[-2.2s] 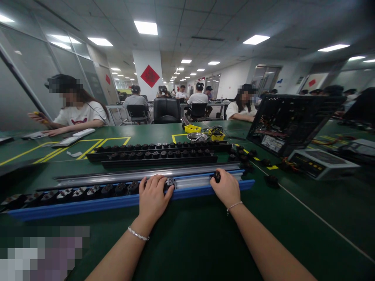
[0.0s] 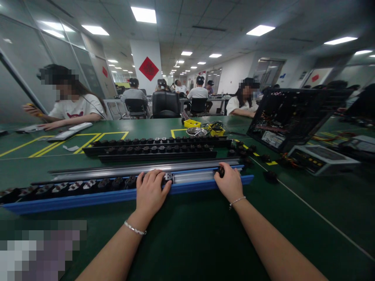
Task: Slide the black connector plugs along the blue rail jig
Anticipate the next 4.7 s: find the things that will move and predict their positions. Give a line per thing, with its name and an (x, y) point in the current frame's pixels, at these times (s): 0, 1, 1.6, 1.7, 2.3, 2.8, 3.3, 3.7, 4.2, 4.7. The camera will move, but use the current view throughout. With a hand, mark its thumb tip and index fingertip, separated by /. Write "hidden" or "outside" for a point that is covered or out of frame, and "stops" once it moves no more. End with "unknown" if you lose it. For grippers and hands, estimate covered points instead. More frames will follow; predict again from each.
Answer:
black connector plug: (221, 171) (226, 171) (225, 171) (226, 171) (227, 170) (230, 170) (231, 169) (231, 169) stops
right hand: (218, 172)/(219, 164) (223, 171)/(224, 164) (223, 171)/(224, 164) (223, 171)/(224, 164) (225, 171)/(227, 163) (227, 170)/(229, 163) (228, 170)/(230, 163) (229, 170)/(230, 163) (230, 171)/(230, 164) (232, 170)/(232, 164)

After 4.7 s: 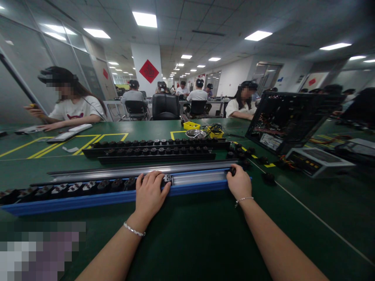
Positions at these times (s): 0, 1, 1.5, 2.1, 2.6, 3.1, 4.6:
black connector plug: (233, 171) (237, 170) (241, 169) (243, 170) (244, 169) (248, 170) (258, 177)
right hand: (231, 172)/(231, 166) (235, 172)/(236, 166) (238, 171)/(239, 165) (240, 171)/(243, 164) (242, 171)/(244, 164) (246, 171)/(248, 164) (175, 180)/(174, 170)

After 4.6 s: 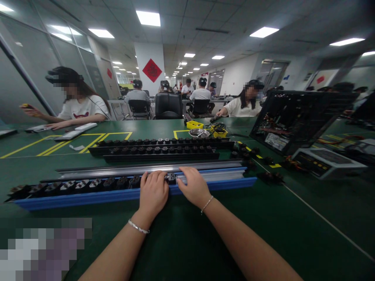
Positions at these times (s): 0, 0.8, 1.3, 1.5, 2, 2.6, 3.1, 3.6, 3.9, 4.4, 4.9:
black connector plug: (172, 178) (173, 179) (176, 179) (178, 179) (179, 178) (182, 178) (184, 178) (185, 178) stops
right hand: (178, 179)/(178, 169) (172, 181)/(170, 174) (174, 181)/(174, 174) (176, 180)/(175, 173) (178, 180)/(177, 173) (180, 180)/(179, 173) (182, 180)/(181, 173) (184, 179)/(183, 173) stops

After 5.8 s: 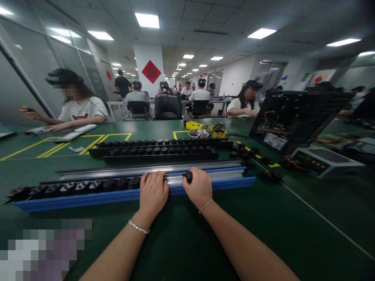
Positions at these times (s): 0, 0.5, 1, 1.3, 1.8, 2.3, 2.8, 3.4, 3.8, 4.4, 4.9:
black connector plug: (189, 176) (190, 176) (191, 176) (192, 176) (193, 175) (195, 176) (196, 176) (197, 176) (198, 176) stops
right hand: (187, 177)/(189, 175) (188, 177)/(190, 174) (190, 177)/(192, 176) (190, 177)/(192, 176) (192, 176)/(193, 177) (192, 177)/(193, 176) (193, 177)/(194, 176) (194, 177)/(195, 175) (195, 177)/(196, 175) (197, 177)/(198, 175) (198, 176)/(199, 174)

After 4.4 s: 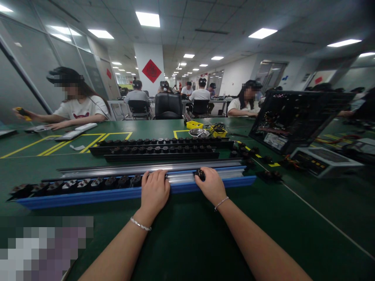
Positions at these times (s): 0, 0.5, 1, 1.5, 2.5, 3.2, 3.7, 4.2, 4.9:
black connector plug: (200, 175) (202, 174) (204, 174) (205, 174) (207, 174) (211, 173) (213, 173) stops
right hand: (197, 175)/(198, 173) (199, 175)/(199, 173) (201, 175)/(201, 173) (202, 175)/(202, 173) (203, 173)/(205, 173) (208, 173)/(210, 173) (210, 173)/(211, 174) (211, 173)/(213, 175) (213, 173)/(214, 176)

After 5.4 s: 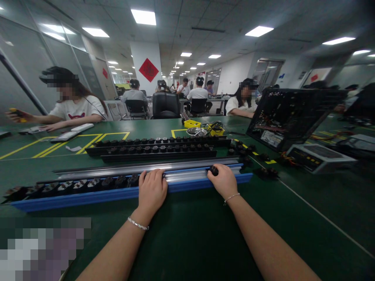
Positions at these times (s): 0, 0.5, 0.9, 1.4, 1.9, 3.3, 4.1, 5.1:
black connector plug: (214, 170) (215, 170) (217, 170) (220, 170) (221, 170) (230, 168) (232, 168) (237, 168)
right hand: (211, 171)/(212, 173) (212, 171)/(212, 172) (214, 171)/(215, 170) (217, 170)/(218, 170) (218, 170)/(219, 172) (227, 169)/(228, 172) (229, 169)/(230, 173) (233, 169)/(234, 171)

